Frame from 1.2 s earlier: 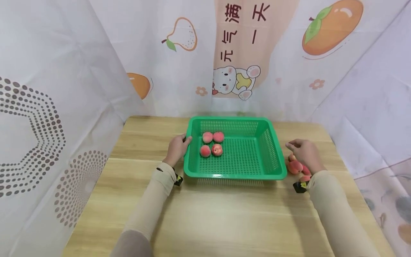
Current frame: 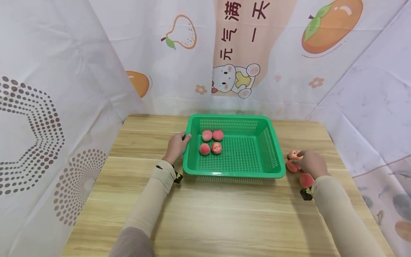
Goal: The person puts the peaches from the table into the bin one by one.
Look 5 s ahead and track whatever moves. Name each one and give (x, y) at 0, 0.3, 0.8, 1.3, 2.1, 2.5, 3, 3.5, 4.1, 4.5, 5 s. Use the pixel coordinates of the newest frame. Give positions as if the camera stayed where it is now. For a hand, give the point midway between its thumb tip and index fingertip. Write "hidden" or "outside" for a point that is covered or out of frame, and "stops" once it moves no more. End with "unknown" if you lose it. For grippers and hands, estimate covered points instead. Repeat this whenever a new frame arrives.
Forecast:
pink-red peach: (293, 166) (293, 166) (291, 166) (290, 166) (290, 166) (290, 167) (291, 167) (292, 162) (295, 156) (297, 151) (295, 145)
right hand: (299, 158) (300, 162) (300, 167) (299, 170) (297, 170) (297, 170) (297, 167) (300, 162) (301, 155) (302, 149) (300, 143)

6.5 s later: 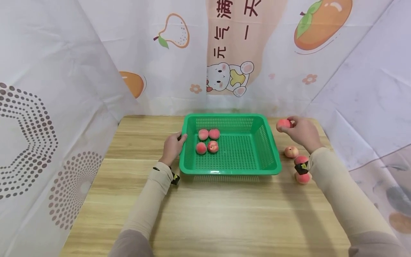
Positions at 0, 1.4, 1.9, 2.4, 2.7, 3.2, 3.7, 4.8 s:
pink-red peach: (284, 126) (264, 118) (259, 119) (251, 120) (248, 121) (245, 123) (241, 124) (232, 130)
right hand: (287, 124) (268, 117) (262, 118) (255, 119) (252, 120) (249, 123) (245, 124) (235, 130)

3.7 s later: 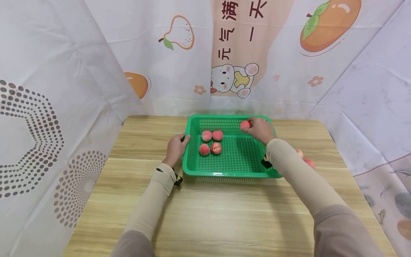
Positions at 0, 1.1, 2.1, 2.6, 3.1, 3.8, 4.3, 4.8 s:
pink-red peach: (245, 126) (236, 131) (231, 136) stops
right hand: (249, 126) (239, 132) (234, 136) (235, 138) (238, 134) (249, 125) (261, 117) (276, 115)

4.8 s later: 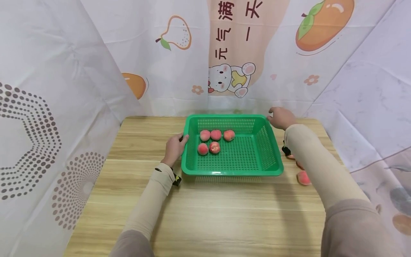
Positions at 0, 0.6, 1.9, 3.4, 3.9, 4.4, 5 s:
right hand: (274, 114) (288, 130) (301, 157) unknown

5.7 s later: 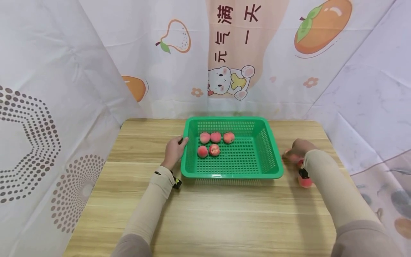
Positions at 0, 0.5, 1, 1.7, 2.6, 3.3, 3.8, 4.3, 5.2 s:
pale yellow-pink peach: (290, 155) (293, 149) (292, 144) (292, 138) (290, 132) (282, 128) (277, 125) (274, 125) (264, 125)
right hand: (295, 157) (296, 150) (297, 143) (297, 135) (294, 130) (286, 126) (281, 124) (276, 124) (266, 124)

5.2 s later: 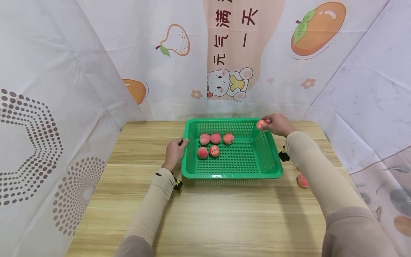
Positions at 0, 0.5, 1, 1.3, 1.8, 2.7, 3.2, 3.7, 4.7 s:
pale yellow-pink peach: (263, 126) (258, 127) (252, 129) (249, 130) (245, 134) (242, 140) stops
right hand: (265, 124) (261, 127) (256, 127) (253, 129) (248, 133) (245, 137) stops

